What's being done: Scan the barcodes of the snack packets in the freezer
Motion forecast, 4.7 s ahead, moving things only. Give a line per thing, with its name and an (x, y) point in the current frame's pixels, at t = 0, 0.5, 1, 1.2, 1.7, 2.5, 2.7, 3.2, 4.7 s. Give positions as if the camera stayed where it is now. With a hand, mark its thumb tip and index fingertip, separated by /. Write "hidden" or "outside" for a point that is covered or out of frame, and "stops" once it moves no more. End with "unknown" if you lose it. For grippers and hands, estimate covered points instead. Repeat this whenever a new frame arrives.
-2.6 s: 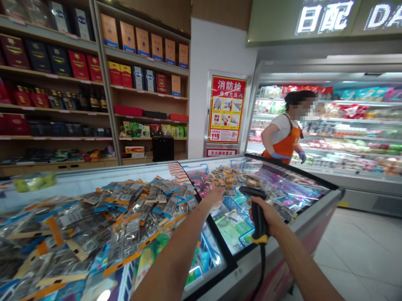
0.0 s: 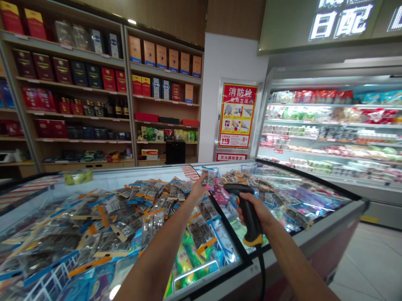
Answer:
black and yellow barcode scanner: (248, 213) (253, 210) (257, 210) (263, 211) (294, 215) (322, 227) (308, 225) (287, 224) (281, 223)
blue-edged snack packet: (209, 178) (212, 179) (202, 180) (186, 177) hidden hidden hidden hidden hidden
orange-edged snack packet: hidden hidden hidden hidden hidden (271, 209) (254, 205) hidden (186, 195)
left hand: (208, 190)/(208, 175) (213, 190)/(210, 175) (203, 187)/(202, 175) (187, 181)/(186, 175) (200, 181)/(198, 172) (275, 216)/(273, 215) (256, 209)/(255, 207) unknown
right hand: (240, 195)/(240, 204) (244, 190)/(241, 200) (247, 191)/(246, 200) (256, 193)/(255, 201) (285, 198)/(285, 204) (311, 208)/(312, 215) (300, 206)/(300, 213) (277, 204)/(275, 213) (269, 206)/(269, 213)

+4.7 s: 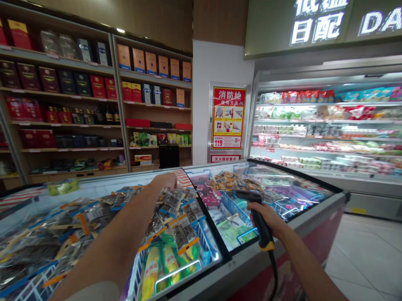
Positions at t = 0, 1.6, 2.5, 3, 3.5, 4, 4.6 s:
black and yellow barcode scanner: (259, 220) (271, 213) (252, 213) (251, 217) (246, 218) (245, 223) (257, 208)
orange-edged snack packet: hidden (238, 196) (216, 188) (212, 189) (209, 190) (206, 184) hidden
left hand: (170, 191)/(175, 190) (240, 199)/(231, 189) (207, 182)/(221, 189) unknown
right hand: (248, 204)/(248, 211) (264, 198)/(263, 204) (246, 193)/(244, 202) (242, 201)/(242, 208) (237, 203)/(237, 209) (235, 205)/(235, 213) (250, 194)/(250, 199)

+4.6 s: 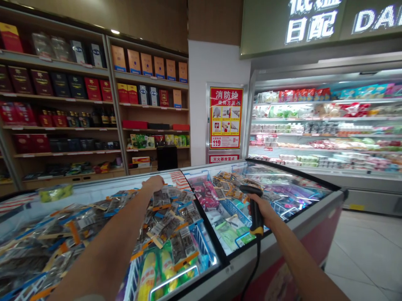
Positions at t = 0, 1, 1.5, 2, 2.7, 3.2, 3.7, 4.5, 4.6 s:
black and yellow barcode scanner: (255, 210) (260, 216) (256, 219) (253, 221) (244, 222) (244, 218) (245, 217) (253, 213) (255, 213)
orange-edged snack packet: hidden (220, 201) (220, 201) (210, 190) (203, 182) (201, 180) (204, 182) (176, 180) (175, 190)
right hand: (248, 195)/(248, 201) (253, 200)/(252, 207) (248, 202)/(247, 209) (244, 202)/(244, 211) (236, 202)/(234, 210) (237, 199)/(237, 208) (238, 197)/(236, 206) (246, 196)/(245, 203) (248, 196)/(248, 204)

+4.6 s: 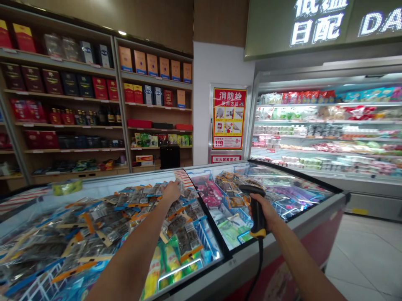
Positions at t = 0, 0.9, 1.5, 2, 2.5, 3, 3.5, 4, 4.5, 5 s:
black and yellow barcode scanner: (257, 211) (282, 218) (257, 218) (255, 219) (252, 224) (255, 219) (267, 213) (279, 216) (283, 217) (279, 219)
orange-edged snack packet: hidden (240, 199) (215, 187) (208, 184) (208, 186) (201, 187) (166, 192) hidden hidden hidden
blue-edged snack packet: hidden hidden hidden hidden hidden hidden hidden hidden (245, 202) (233, 199)
left hand: (177, 191)/(180, 184) (241, 210)/(240, 200) (211, 187)/(216, 188) (207, 183)/(208, 184) (207, 178)/(208, 175) (202, 179)/(203, 175) (169, 182)/(169, 178) (231, 191)/(233, 186) (247, 207)/(245, 204) (233, 205)/(228, 197)
right hand: (251, 195)/(251, 202) (275, 201)/(275, 207) (251, 199)/(249, 207) (246, 201)/(246, 208) (243, 206)/(242, 214) (246, 202)/(245, 209) (259, 197)/(260, 203) (271, 201)/(272, 206) (275, 202)/(275, 207) (271, 202)/(271, 208)

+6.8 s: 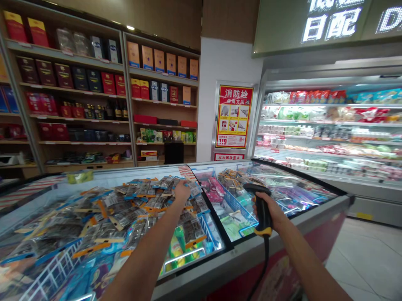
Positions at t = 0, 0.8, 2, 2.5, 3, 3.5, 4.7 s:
black and yellow barcode scanner: (262, 210) (283, 208) (270, 214) (260, 213) (268, 210) (281, 211) (307, 220)
clear dark snack packet: hidden (235, 188) (230, 188) (222, 182) (210, 182) (179, 181) hidden
right hand: (256, 194)/(255, 201) (277, 194)/(276, 199) (264, 197)/(262, 204) (252, 195)/(250, 203) (261, 193)/(260, 200) (275, 196)/(275, 202) (300, 204)/(300, 210)

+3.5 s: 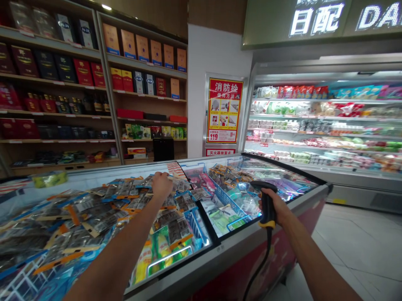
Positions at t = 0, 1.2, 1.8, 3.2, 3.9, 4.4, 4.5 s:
black and yellow barcode scanner: (267, 204) (291, 211) (261, 207) (248, 194) (262, 197) (268, 195) (267, 194)
blue-edged snack packet: hidden (242, 191) hidden (174, 172) hidden hidden hidden
left hand: (168, 181)/(170, 175) (249, 201)/(244, 199) unknown
right hand: (261, 190)/(261, 195) (284, 196)/(284, 201) (256, 191)/(255, 198) (243, 179)/(242, 186) (257, 182)/(256, 188) (263, 181)/(262, 187) (263, 181)/(262, 186)

